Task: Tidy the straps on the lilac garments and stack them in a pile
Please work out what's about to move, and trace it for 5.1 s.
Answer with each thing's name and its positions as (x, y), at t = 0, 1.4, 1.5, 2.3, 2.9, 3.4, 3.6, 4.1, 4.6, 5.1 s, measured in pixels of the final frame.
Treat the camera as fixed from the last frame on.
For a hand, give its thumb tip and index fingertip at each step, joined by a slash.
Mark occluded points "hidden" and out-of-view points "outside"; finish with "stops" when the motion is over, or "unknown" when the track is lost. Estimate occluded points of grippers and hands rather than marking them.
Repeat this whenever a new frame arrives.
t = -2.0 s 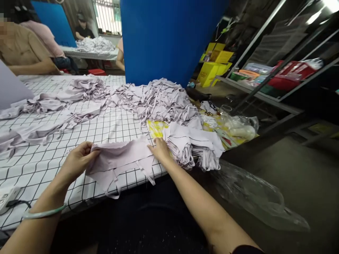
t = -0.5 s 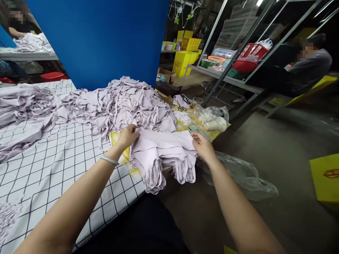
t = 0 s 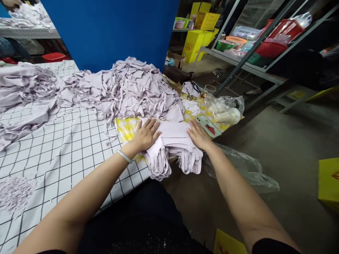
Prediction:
lilac strappy garment: (171, 135) (159, 146) stops
lilac strappy garment: hidden (64, 204) (60, 202) (55, 223) (90, 184) (93, 180) (93, 192) (95, 193) (97, 190) (91, 186)
left hand: (160, 134)/(160, 124) (52, 195)/(55, 181) (44, 206)/(52, 189) outside/(28, 229) (54, 196)/(50, 186) (46, 203)/(53, 183) (36, 224)/(45, 202) (50, 200)/(46, 187) (49, 198)/(47, 184) (47, 193)/(41, 179)
right hand: (187, 131)/(187, 123) (75, 229)/(83, 227) (77, 195)/(80, 193) outside (119, 160)/(120, 152) (127, 157)/(122, 159) (135, 169)/(128, 167) (124, 159)/(126, 160) (127, 156)/(128, 157) (121, 152)/(121, 149)

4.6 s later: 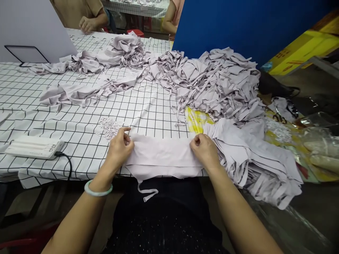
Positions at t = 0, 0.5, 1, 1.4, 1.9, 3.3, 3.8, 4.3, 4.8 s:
lilac strappy garment: (162, 155) (161, 149) (161, 147) (161, 148) (161, 149) (164, 149) (164, 149) (163, 149) (159, 147)
left hand: (132, 141)/(132, 130) (131, 137)/(131, 124) (184, 172)/(194, 170) (182, 176)/(194, 172) (193, 176)/(197, 174) (220, 165)/(215, 162) (216, 154)/(226, 158) (205, 163)/(213, 165) (207, 174)/(207, 177)
right hand: (193, 141)/(194, 143) (194, 135)/(195, 132) (188, 185)/(186, 187) (183, 181)/(180, 184) (240, 197)/(229, 194) (220, 160)/(216, 155) (214, 165)/(208, 160) (229, 146)/(213, 146) (229, 133)/(217, 135)

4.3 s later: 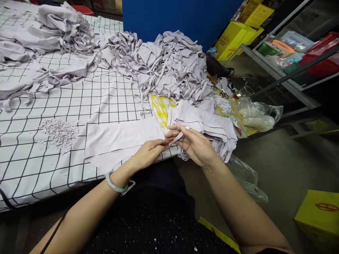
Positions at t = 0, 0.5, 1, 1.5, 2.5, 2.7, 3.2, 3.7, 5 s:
lilac strappy garment: (124, 143) (121, 142) (122, 142) (124, 143) (122, 138) stops
left hand: (166, 146)/(174, 146) (170, 155)/(172, 158) (158, 149)/(162, 148) (158, 159)/(156, 159) (139, 140)/(142, 142) stops
right hand: (180, 125)/(170, 129) (179, 114)/(172, 118) (160, 150)/(160, 162) (157, 160)/(158, 166) (144, 143)/(144, 148) (141, 142)/(141, 147) (143, 140)/(143, 143) stops

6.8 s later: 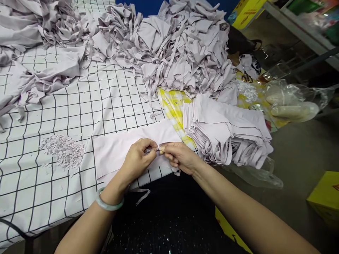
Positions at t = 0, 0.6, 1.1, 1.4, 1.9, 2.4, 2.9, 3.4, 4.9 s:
lilac strappy garment: (135, 147) (134, 147) (135, 147) (135, 146) (137, 153) (142, 168) (133, 188) (119, 185) (134, 158)
left hand: (154, 151)/(157, 150) (156, 147)/(157, 151) (154, 149)/(156, 151) (153, 150)/(157, 150) (162, 145)/(165, 131) (118, 168)/(127, 162) (125, 204)/(131, 200) (127, 204)/(136, 196) (120, 163)/(124, 165)
right hand: (161, 149)/(161, 153) (159, 152)/(161, 156) (160, 150)/(160, 154) (163, 148)/(163, 152) (183, 184)/(181, 174) (160, 203)/(158, 195) outside (93, 180)/(102, 172) (119, 170)/(126, 174)

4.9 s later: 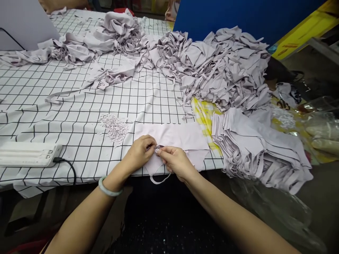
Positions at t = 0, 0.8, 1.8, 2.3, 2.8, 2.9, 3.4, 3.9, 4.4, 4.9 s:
lilac strappy garment: (169, 143) (169, 142) (168, 142) (166, 142) (192, 137) (216, 151) (276, 146) (243, 134) (240, 137) (259, 137)
left hand: (153, 146)/(157, 148) (153, 145)/(157, 147) (151, 145)/(158, 140) (143, 133)/(144, 124) (153, 139)/(150, 135) (181, 148)/(174, 142) (289, 116)/(266, 117) (243, 111)/(244, 107) (237, 128)/(232, 109) (173, 128)/(173, 112)
right hand: (156, 149)/(158, 155) (158, 147)/(160, 152) (184, 188)/(175, 178) (194, 131)/(197, 125) (272, 142)/(274, 126) outside outside (311, 133)/(313, 129) (275, 124)/(276, 114) (179, 57)/(185, 52)

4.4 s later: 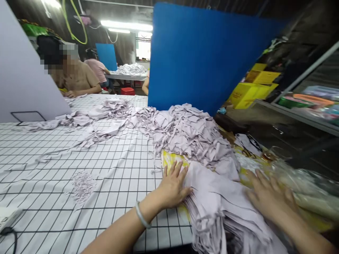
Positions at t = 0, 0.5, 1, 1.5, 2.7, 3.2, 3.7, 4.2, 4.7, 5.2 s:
lilac strappy garment: (218, 192) (237, 193) stops
lilac strappy garment: hidden (157, 120) (131, 204) (130, 220) (133, 207) (144, 202) (132, 195) (135, 209) (134, 219) (132, 209)
left hand: (193, 187)/(189, 166) (134, 188)/(136, 171) (120, 191)/(124, 178) (111, 198)/(107, 207) (107, 217)/(107, 206) (121, 198)/(127, 189) (84, 206)/(93, 185) (99, 207)/(105, 185) (106, 201)/(105, 182) (103, 206)/(103, 186)
right hand: (237, 180)/(237, 168) (149, 124)/(154, 120) (136, 228)/(138, 219) (151, 208)/(153, 210) (155, 206)/(155, 198) (166, 190)/(164, 192) (174, 186)/(174, 189) (174, 204)/(168, 180) (164, 195)/(165, 192) (163, 191)/(164, 192)

